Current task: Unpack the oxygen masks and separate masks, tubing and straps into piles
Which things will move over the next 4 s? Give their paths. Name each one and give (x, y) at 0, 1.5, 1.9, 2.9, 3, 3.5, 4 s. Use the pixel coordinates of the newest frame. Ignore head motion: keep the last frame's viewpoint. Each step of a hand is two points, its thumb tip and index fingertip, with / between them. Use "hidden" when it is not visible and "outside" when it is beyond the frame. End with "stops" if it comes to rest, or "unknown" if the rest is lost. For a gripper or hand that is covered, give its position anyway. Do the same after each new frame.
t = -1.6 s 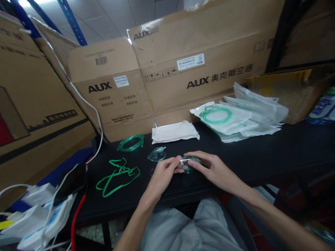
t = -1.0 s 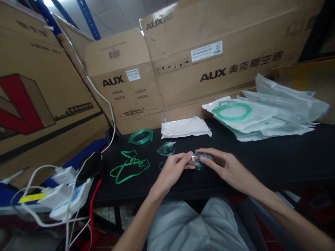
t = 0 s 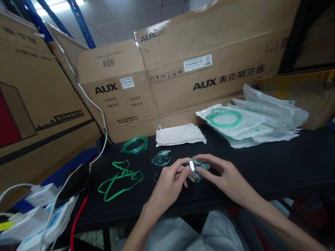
clear green oxygen mask: (198, 171) (202, 174) (203, 172) (196, 167) (194, 167) (169, 149) (160, 159)
small metal nose clip: (192, 167) (195, 168) (194, 169) hidden hidden (155, 180) (155, 180)
left hand: (190, 168)/(194, 163) (195, 170)/(194, 168) (198, 177)/(196, 164) (166, 179)/(164, 176) (164, 180)/(163, 176) (158, 163)/(157, 154) (159, 161)/(159, 154)
right hand: (196, 168)/(192, 161) (196, 166)/(190, 166) (196, 167)/(196, 163) (194, 170)/(191, 162) (194, 170)/(191, 162) (174, 152)/(170, 144) (165, 162)/(161, 156)

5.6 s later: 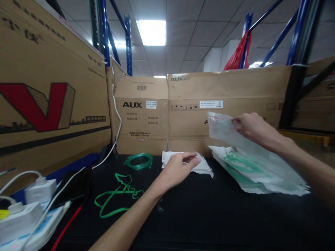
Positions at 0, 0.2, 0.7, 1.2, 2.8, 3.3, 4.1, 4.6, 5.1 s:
white and clear plastic pouch: hidden (186, 133) (181, 139) (189, 142) (189, 160) stops
coil of green tubing: hidden hidden (179, 138) (185, 141) hidden hidden (225, 215) (223, 218) (222, 220)
green elastic strap: hidden hidden hidden hidden hidden hidden (213, 193) (211, 201) (210, 206)
left hand: (201, 158)/(199, 155) (200, 136)/(202, 140) (176, 134)/(177, 135) (183, 137)/(181, 139) (173, 147)/(172, 150) (178, 156)/(178, 154) (193, 164)/(200, 164) (220, 179)/(214, 185) (231, 195)/(220, 202)

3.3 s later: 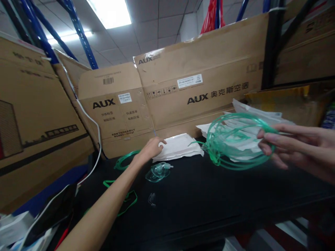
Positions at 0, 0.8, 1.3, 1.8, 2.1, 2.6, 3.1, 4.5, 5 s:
coil of green tubing: hidden (222, 182) (220, 187) (218, 190) (219, 189) (223, 194) (221, 187) (179, 126) (163, 140)
clear green oxygen mask: hidden (200, 176) (197, 180) (201, 181) (201, 184) (196, 187) (181, 192) (186, 200) (186, 200)
green elastic strap: hidden (199, 177) (199, 185) (197, 191) (195, 191) (191, 197) (187, 203) stops
left hand: (165, 146)/(165, 144) (184, 149)/(191, 147) (207, 159)/(203, 165) (217, 174)/(209, 181) (207, 170)/(209, 183) (201, 185)/(198, 183) (186, 178)/(188, 188) (190, 166)/(185, 161) (157, 148)/(158, 145)

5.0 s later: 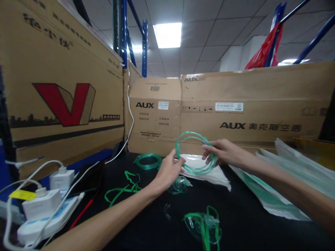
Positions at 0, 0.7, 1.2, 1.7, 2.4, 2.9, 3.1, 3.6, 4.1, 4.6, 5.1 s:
coil of green tubing: (196, 153) (151, 152) (150, 159) stops
clear green oxygen mask: (204, 227) (204, 227) (204, 227) (202, 221) (198, 177) (202, 173) (215, 169) (206, 171) (212, 170) (205, 172) (208, 170)
green elastic strap: (206, 227) (206, 227) (206, 227) (204, 222) (197, 208) (200, 204) (210, 205) (202, 202) (202, 206) stops
left hand: (185, 158)/(185, 156) (146, 154)/(142, 155) (157, 155)/(155, 156) (194, 208)/(194, 207) (186, 170)/(182, 166) (199, 178)/(196, 185) (206, 187)/(201, 195) (202, 180)/(199, 187) (202, 181)/(199, 183) (204, 184)/(198, 193) (205, 186)/(200, 192)
right hand: (197, 147)/(204, 158) (155, 150)/(157, 151) (181, 159)/(182, 164) (204, 217)/(196, 204) (200, 178)/(194, 164) (202, 177)/(198, 165) (211, 169)/(207, 160) (205, 176)/(199, 163) (210, 171)/(206, 162) (206, 184)/(202, 165) (212, 180)/(206, 165)

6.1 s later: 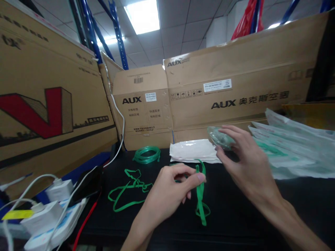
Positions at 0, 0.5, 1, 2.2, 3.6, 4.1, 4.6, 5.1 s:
clear green oxygen mask: (221, 138) (214, 142) (189, 158) (195, 177) (209, 192) (213, 192) (209, 189) (212, 203)
green elastic strap: (200, 194) (132, 172) (130, 188) stops
small metal nose clip: hidden hidden hidden (184, 181) (204, 185) (206, 184) (209, 188) (204, 195)
left hand: (203, 172)/(198, 185) (136, 154)/(132, 160) (176, 164)/(172, 152) (184, 173)/(192, 179) (202, 184)/(194, 184) (208, 189)/(209, 194) (210, 193)/(214, 194) (211, 207)/(211, 190)
right hand: (218, 146)/(215, 133) (214, 149)/(209, 136) (196, 169)/(186, 158) (197, 185)/(188, 164) (205, 186)/(197, 181) (209, 186)/(200, 181) unknown

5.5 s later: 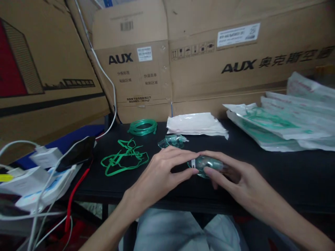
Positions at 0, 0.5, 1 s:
small metal nose clip: (194, 164) (173, 161) (166, 164)
left hand: (199, 172)/(203, 157) (178, 166)/(175, 160) (171, 173)/(170, 159)
right hand: (204, 169)/(197, 158) (209, 163)/(200, 156) (207, 160)/(200, 153)

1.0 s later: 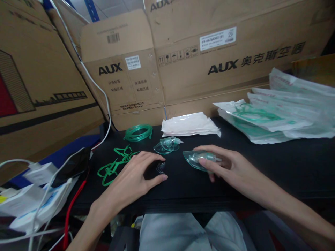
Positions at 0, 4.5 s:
clear green oxygen mask: (200, 160) (162, 139)
left hand: (166, 176)/(165, 163) (190, 123)/(205, 122)
right hand: (198, 160)/(192, 153) (227, 119)/(230, 114)

